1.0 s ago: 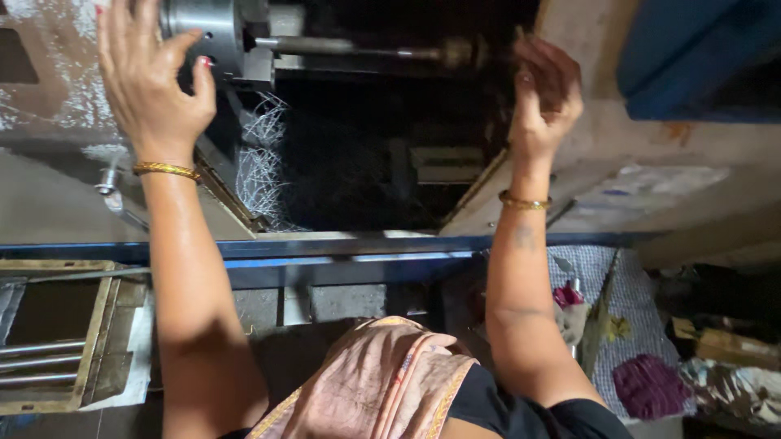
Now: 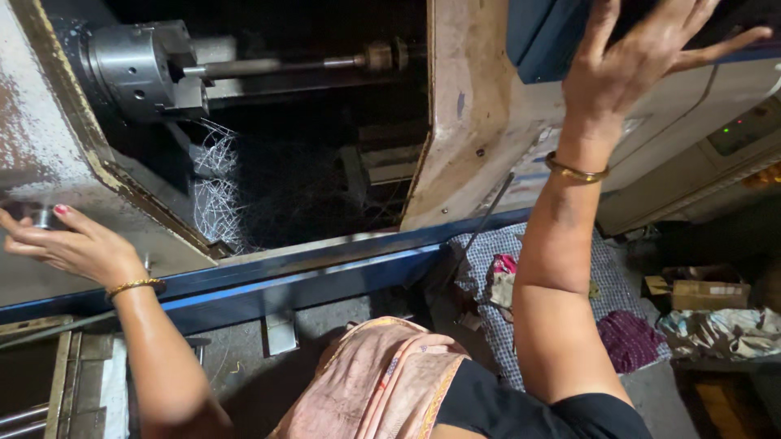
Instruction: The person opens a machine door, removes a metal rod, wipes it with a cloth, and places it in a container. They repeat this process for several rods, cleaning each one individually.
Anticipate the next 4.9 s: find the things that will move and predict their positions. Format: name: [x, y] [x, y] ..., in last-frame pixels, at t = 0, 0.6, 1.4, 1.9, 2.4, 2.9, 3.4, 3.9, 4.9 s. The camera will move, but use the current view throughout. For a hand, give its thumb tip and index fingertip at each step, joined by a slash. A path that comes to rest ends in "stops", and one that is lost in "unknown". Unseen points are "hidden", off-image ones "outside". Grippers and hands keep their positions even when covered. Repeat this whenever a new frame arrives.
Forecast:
beige sliding machine door with windows and metal handle: [49, 177] [37, 185] [147, 161] [217, 153] [234, 148] [248, 141] stops
left hand: [62, 210]/[7, 215] [84, 226]/[9, 214] [278, 207]/[228, 183] [373, 204]/[343, 168] [391, 209]/[366, 164] [383, 276]/[367, 241] [430, 374]/[446, 329] [466, 331]/[476, 309] [499, 331]/[506, 311]
right hand: [603, 6]/outside [436, 86]/[460, 52] [420, 94]/[452, 47] [425, 104]/[456, 52] [415, 100]/[450, 48] [406, 205]/[421, 170] [501, 255]/[474, 233] [532, 254]/[500, 236] [619, 265]/[597, 256]

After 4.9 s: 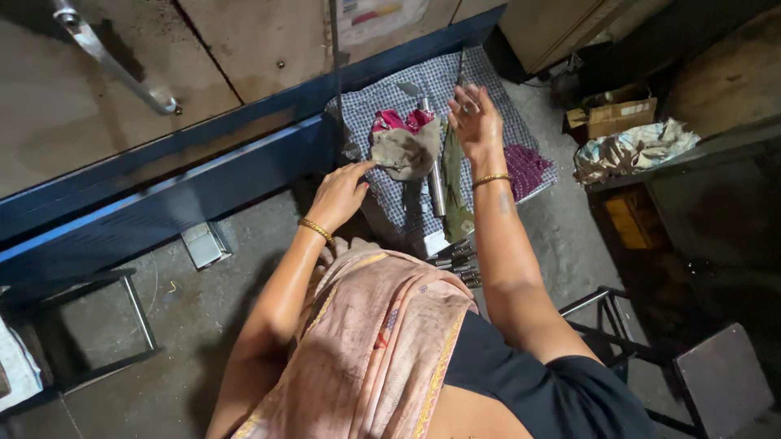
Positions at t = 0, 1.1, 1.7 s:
grey and pink wiping rag: [405, 149] [372, 113] [356, 141]
left hand: [366, 186]/[371, 163] [364, 132]/[364, 136] [341, 113]/[351, 115]
right hand: [484, 85]/[465, 81] [416, 92]/[410, 84] [392, 149]/[377, 113]

